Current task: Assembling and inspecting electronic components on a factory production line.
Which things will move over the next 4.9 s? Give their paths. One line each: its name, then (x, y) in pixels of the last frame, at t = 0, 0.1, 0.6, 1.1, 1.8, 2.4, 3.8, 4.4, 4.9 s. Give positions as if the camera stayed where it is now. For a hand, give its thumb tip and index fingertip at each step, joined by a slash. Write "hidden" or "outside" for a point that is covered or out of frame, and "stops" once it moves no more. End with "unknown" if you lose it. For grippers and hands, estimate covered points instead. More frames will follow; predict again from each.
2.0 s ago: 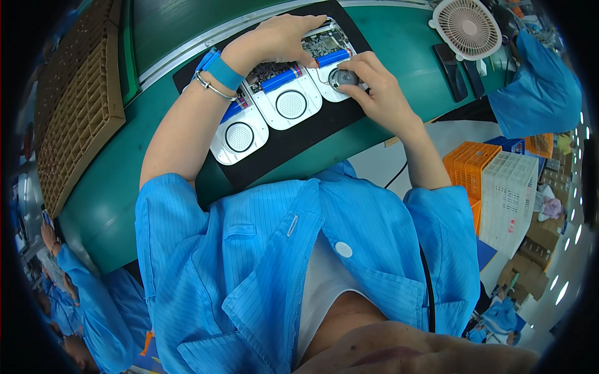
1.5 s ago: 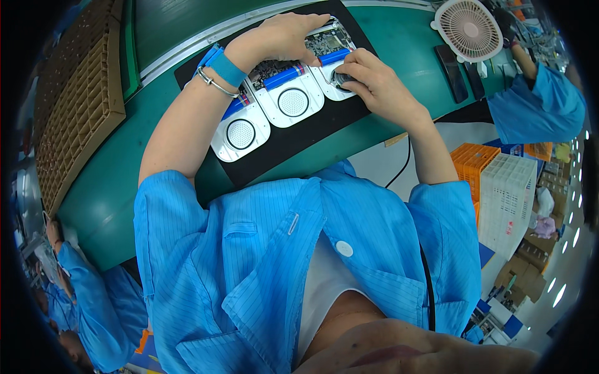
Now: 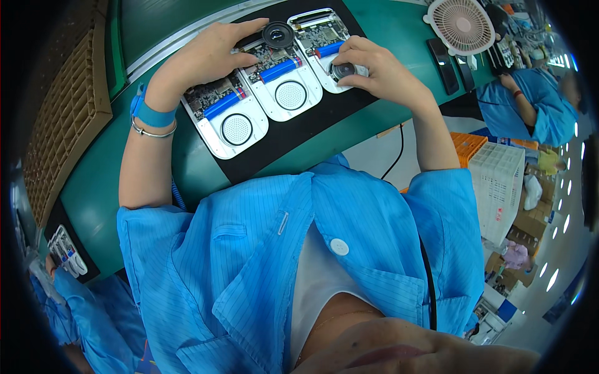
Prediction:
round speaker driver: (277, 36) (277, 36) (287, 39) (295, 112) (294, 111) (292, 113) (290, 96) stops
left hand: (249, 61)/(263, 22) (249, 53)/(266, 15) (251, 54)/(270, 10) (258, 62)/(273, 20) (261, 80)/(273, 24) (259, 81)/(274, 22) (259, 79)/(274, 21) (181, 55)/(186, 22) (203, 87)/(206, 44)
right hand: (343, 77)/(339, 62) (323, 61)/(319, 40) (293, 53)/(274, 38) (281, 124)/(284, 104) (281, 111)/(270, 92) (281, 110)/(269, 93) (298, 107)/(290, 93) (306, 85)/(294, 58) (220, 73)/(199, 68)

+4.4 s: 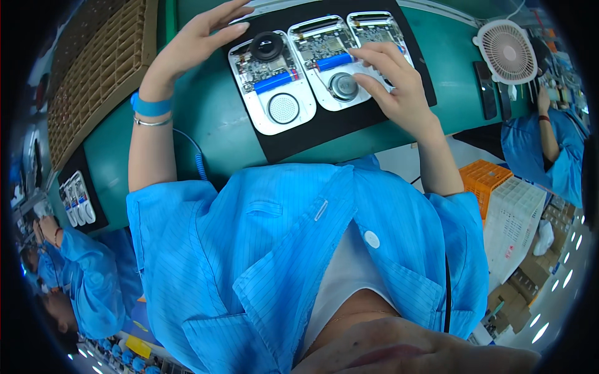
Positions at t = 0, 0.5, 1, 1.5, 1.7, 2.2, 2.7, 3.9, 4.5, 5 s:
round speaker driver: (267, 47) (270, 54) (287, 110) (290, 122) (290, 124) (290, 126) (290, 126) (234, 129) stops
left hand: (240, 28)/outside (256, 63)/(267, 22) (256, 62)/(274, 29) (258, 80)/(270, 30) (259, 83)/(271, 31) (258, 90)/(269, 29) stops
right hand: (358, 80)/(352, 53) (276, 52)/(257, 43) (283, 146)/(274, 122) (276, 128)/(266, 102) (276, 127)/(264, 102) (276, 129)/(263, 103) (279, 127)/(264, 101) (293, 149)/(280, 122) (311, 135)/(299, 109) (310, 139)/(294, 112)

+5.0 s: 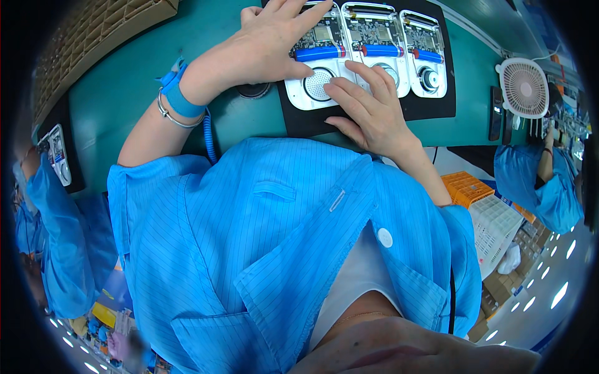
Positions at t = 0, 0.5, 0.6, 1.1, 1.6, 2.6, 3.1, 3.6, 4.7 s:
left hand: (320, 68)/outside (313, 67)/(336, 11) (305, 78)/(331, 10) (311, 62)/(333, 13) (315, 65)/(334, 13) (313, 71)/(328, 14) (317, 65)/(329, 12) (316, 67)/(328, 17) (319, 74)/(335, 17)
right hand: (333, 121)/(328, 89) (329, 131)/(318, 94) (330, 134)/(319, 97) (332, 127)/(324, 92) (335, 125)/(329, 91) (336, 129)/(330, 96) unknown

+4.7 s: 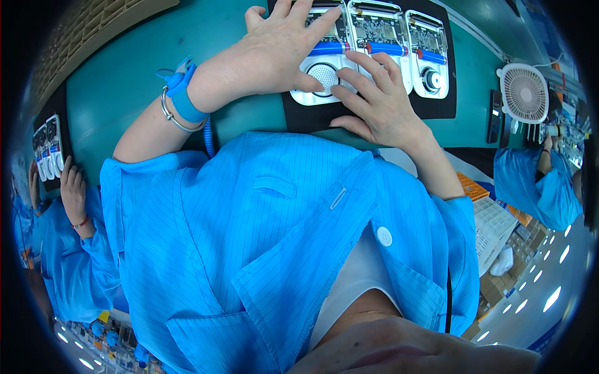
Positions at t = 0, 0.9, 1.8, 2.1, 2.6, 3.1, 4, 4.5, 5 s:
round speaker driver: (246, 86) (246, 86) (317, 87) (316, 86) (314, 81) (313, 80) hidden hidden hidden
black tray with three white housings: (51, 147) (51, 147) (51, 147) (51, 147) (51, 147) (51, 147) (51, 147) (96, 102) (111, 139)
left hand: (319, 71)/(340, 12) outside (275, 31)/outside (278, 46)/outside (286, 64)/outside (286, 65)/outside (128, 97)/(104, 4) (45, 131)/(52, 131) (66, 157)/(71, 149)
right hand: (333, 121)/(336, 92) (243, 98)/(233, 63) (312, 106)/(316, 77) (316, 107)/(321, 76) (317, 96)/(312, 73) (316, 96)/(313, 73) (313, 119)/(304, 96) (135, 105)/(147, 86) (141, 127)/(158, 121)

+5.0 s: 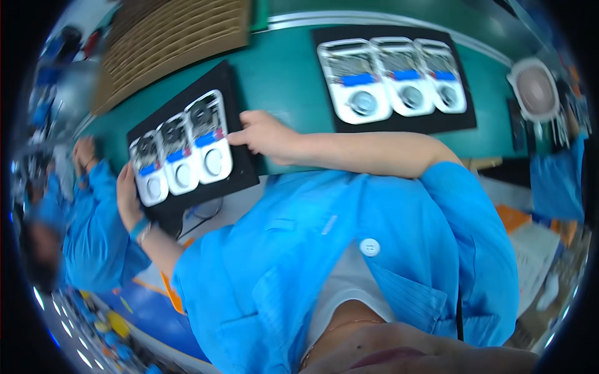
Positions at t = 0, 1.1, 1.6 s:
black tray with three white housings: (183, 154) (421, 93) (421, 93)
left hand: (130, 164)/(137, 160) (306, 78)/(304, 63) (436, 32)/(445, 13)
right hand: (223, 138)/(237, 137) (485, 85)/(484, 76) (454, 65)/(458, 45)

